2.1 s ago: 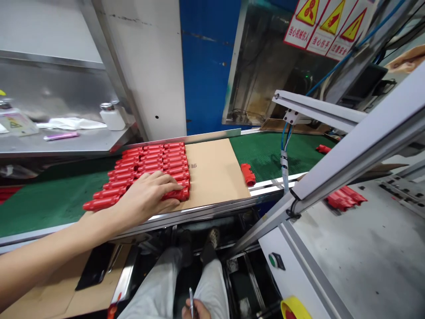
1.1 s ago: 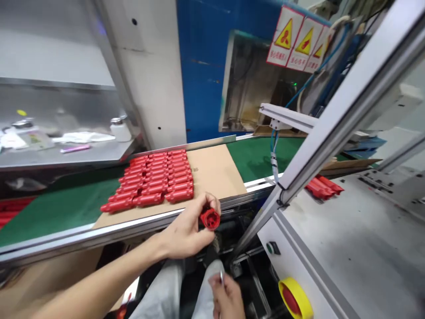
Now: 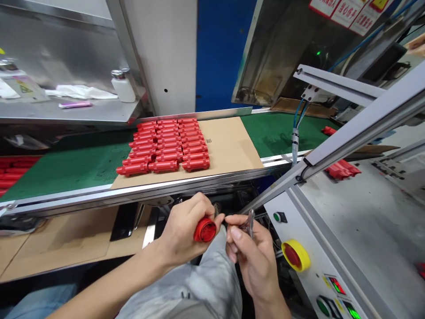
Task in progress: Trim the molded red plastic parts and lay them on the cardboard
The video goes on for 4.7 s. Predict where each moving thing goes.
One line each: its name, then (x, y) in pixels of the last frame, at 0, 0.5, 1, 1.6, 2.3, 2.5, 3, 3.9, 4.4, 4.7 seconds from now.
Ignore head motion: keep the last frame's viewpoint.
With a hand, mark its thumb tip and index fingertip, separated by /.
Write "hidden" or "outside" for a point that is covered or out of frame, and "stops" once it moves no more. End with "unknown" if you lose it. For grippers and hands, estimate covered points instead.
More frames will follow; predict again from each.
red molded plastic part: (205, 231) (212, 238) (210, 236) (213, 238) (212, 240) (213, 239) (212, 231) (215, 242) stops
small metal cutting pliers: (250, 224) (241, 223) (240, 223) (237, 240) (235, 240) (243, 242) (246, 245) (236, 240) (235, 237) (236, 235)
left hand: (219, 220)/(214, 222) (222, 223)/(225, 211) (217, 222)/(222, 207) (218, 222)/(227, 208) (213, 224)/(226, 210) (213, 226)/(226, 212) (216, 233)/(228, 207) (212, 242)/(228, 220) (211, 242)/(226, 216) (212, 241)/(227, 216)
right hand: (233, 228)/(226, 221) (222, 227)/(217, 229) (218, 225)/(211, 227) (237, 235)/(232, 213) (232, 235)/(226, 216) (234, 238)/(230, 225) (242, 243)/(235, 222) (240, 239)/(239, 214) (238, 235)/(240, 215) (239, 236)/(241, 215)

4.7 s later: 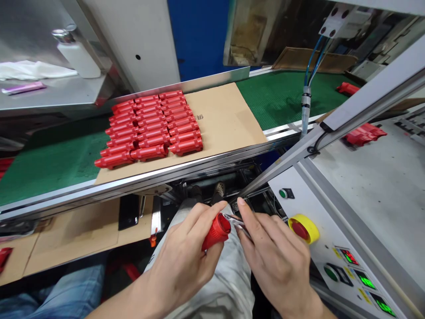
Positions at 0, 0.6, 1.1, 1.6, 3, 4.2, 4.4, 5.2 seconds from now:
red molded plastic part: (216, 231) (220, 233) (219, 231) (219, 231) (220, 235) (221, 234) (220, 235) (221, 243)
small metal cutting pliers: (239, 224) (241, 227) (238, 223) (241, 222) (243, 230) (243, 229) (243, 225) (247, 235)
left hand: (212, 231)/(227, 204) (215, 232)/(228, 204) (214, 230)/(225, 203) (214, 230)/(227, 203) (217, 233)/(230, 206) (218, 232)/(232, 207) (217, 232)/(231, 207) (217, 239)/(237, 212)
right hand: (242, 223)/(243, 202) (244, 224)/(244, 202) (244, 222)/(243, 202) (243, 220)/(243, 201) (240, 223)/(238, 202) (234, 231)/(226, 210) (233, 226)/(228, 206) (236, 232)/(225, 217)

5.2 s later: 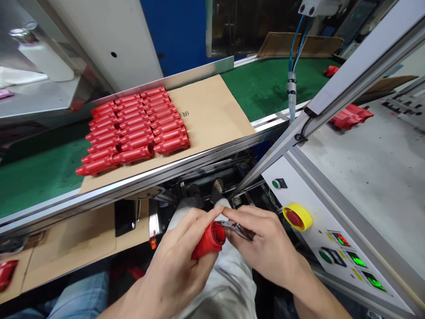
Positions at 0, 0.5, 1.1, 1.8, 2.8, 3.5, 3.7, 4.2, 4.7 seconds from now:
red molded plastic part: (210, 240) (211, 242) (203, 237) (213, 227) (213, 226) (217, 237) stops
small metal cutting pliers: (238, 229) (238, 229) (261, 195) (251, 214) (263, 208) (249, 230) (248, 230) (245, 227) (245, 224)
left hand: (207, 236)/(225, 207) (208, 240)/(226, 210) (212, 239)/(222, 211) (210, 253)/(209, 213) (206, 245)/(219, 204) (212, 269)/(223, 212) (212, 267)/(220, 210) (212, 267)/(220, 212) (211, 266)/(223, 214)
right hand: (226, 227)/(215, 213) (225, 230)/(213, 220) (246, 206)/(234, 203) (230, 221)/(228, 201) (246, 223)/(246, 186) (262, 232)/(242, 212) (261, 231)/(241, 209) (259, 227)/(241, 208) (253, 222)/(240, 208)

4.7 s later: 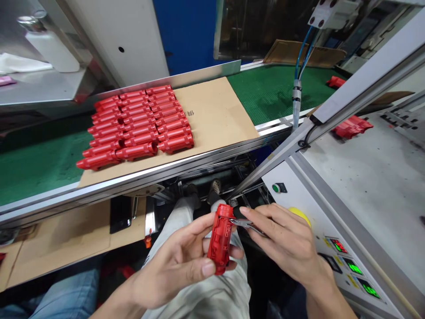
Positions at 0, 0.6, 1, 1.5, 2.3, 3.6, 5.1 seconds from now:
small metal cutting pliers: (247, 226) (259, 228) (255, 235) (254, 235) (249, 232) (247, 225) (255, 228)
left hand: (214, 267)/(227, 216) (217, 268)/(228, 216) (220, 272)/(225, 210) (225, 274)/(221, 209) (222, 262)/(214, 208) (219, 267)/(216, 208) (222, 273)/(223, 210)
right hand: (254, 225)/(243, 210) (256, 230)/(252, 209) (258, 236)/(251, 211) (257, 236)/(249, 214) (250, 234)/(243, 214) (259, 225)/(246, 208) (251, 228)/(248, 206)

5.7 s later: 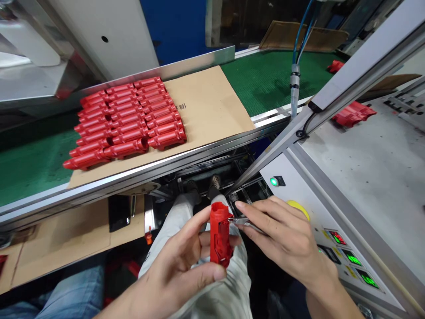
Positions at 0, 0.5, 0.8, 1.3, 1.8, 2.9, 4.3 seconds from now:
red molded plastic part: (220, 234) (218, 234) (217, 241) (217, 251) (217, 256) (213, 254) (218, 249)
small metal cutting pliers: (246, 223) (269, 195) (255, 223) (246, 227) (246, 231) (250, 232) (261, 221)
left hand: (215, 272)/(213, 208) (213, 270)/(216, 206) (209, 279)/(217, 210) (208, 293)/(219, 216) (202, 301)/(227, 223) (198, 297)/(226, 221) (204, 292)/(229, 217)
right hand: (248, 223)/(240, 204) (253, 209)/(247, 193) (247, 225)/(242, 204) (253, 225)/(242, 210) (260, 222)/(242, 213) (246, 234)/(238, 213) (252, 226)/(248, 206)

